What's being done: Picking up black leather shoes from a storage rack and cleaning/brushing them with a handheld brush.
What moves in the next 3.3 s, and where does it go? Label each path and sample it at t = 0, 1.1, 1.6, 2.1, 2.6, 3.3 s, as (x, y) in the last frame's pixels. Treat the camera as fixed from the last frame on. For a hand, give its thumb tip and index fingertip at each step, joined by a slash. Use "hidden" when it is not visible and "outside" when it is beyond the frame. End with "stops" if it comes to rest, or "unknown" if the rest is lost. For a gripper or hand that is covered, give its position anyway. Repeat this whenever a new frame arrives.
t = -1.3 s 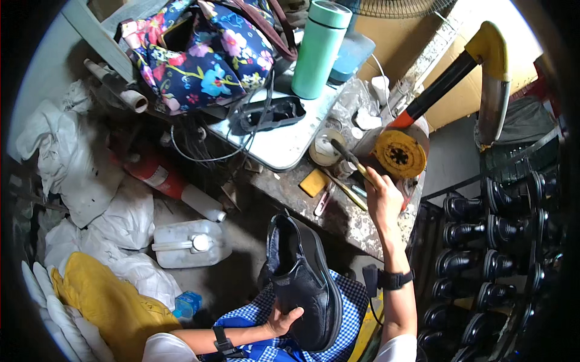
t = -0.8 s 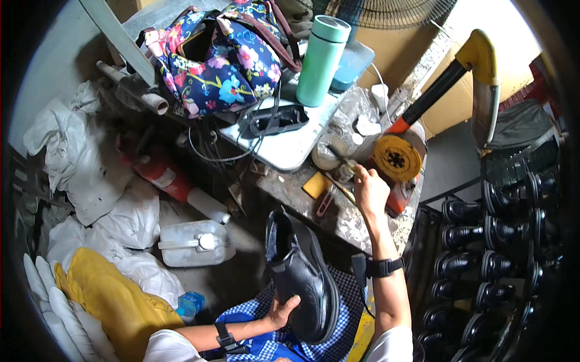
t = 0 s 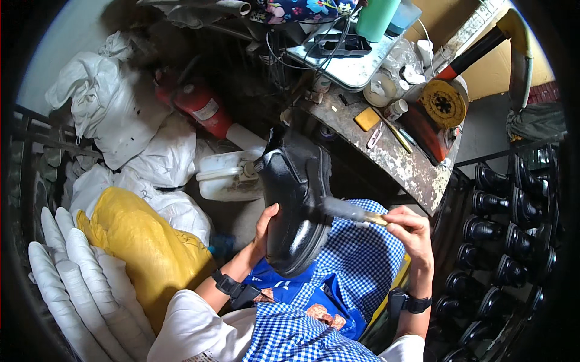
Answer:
wooden-handled brush: (352, 212) (332, 211) (332, 225) (326, 233) (348, 189) (386, 90)
left hand: (275, 203)/(302, 202) (264, 204)/(290, 203) (274, 208)/(292, 208) (268, 202)/(294, 202) (271, 198)/(297, 200) (264, 199)/(283, 198)
right hand: (386, 230)/(384, 216) (368, 225)/(364, 215) (365, 231)/(360, 225) (365, 233)/(361, 227) (377, 208)/(374, 202) (374, 114)/(387, 99)

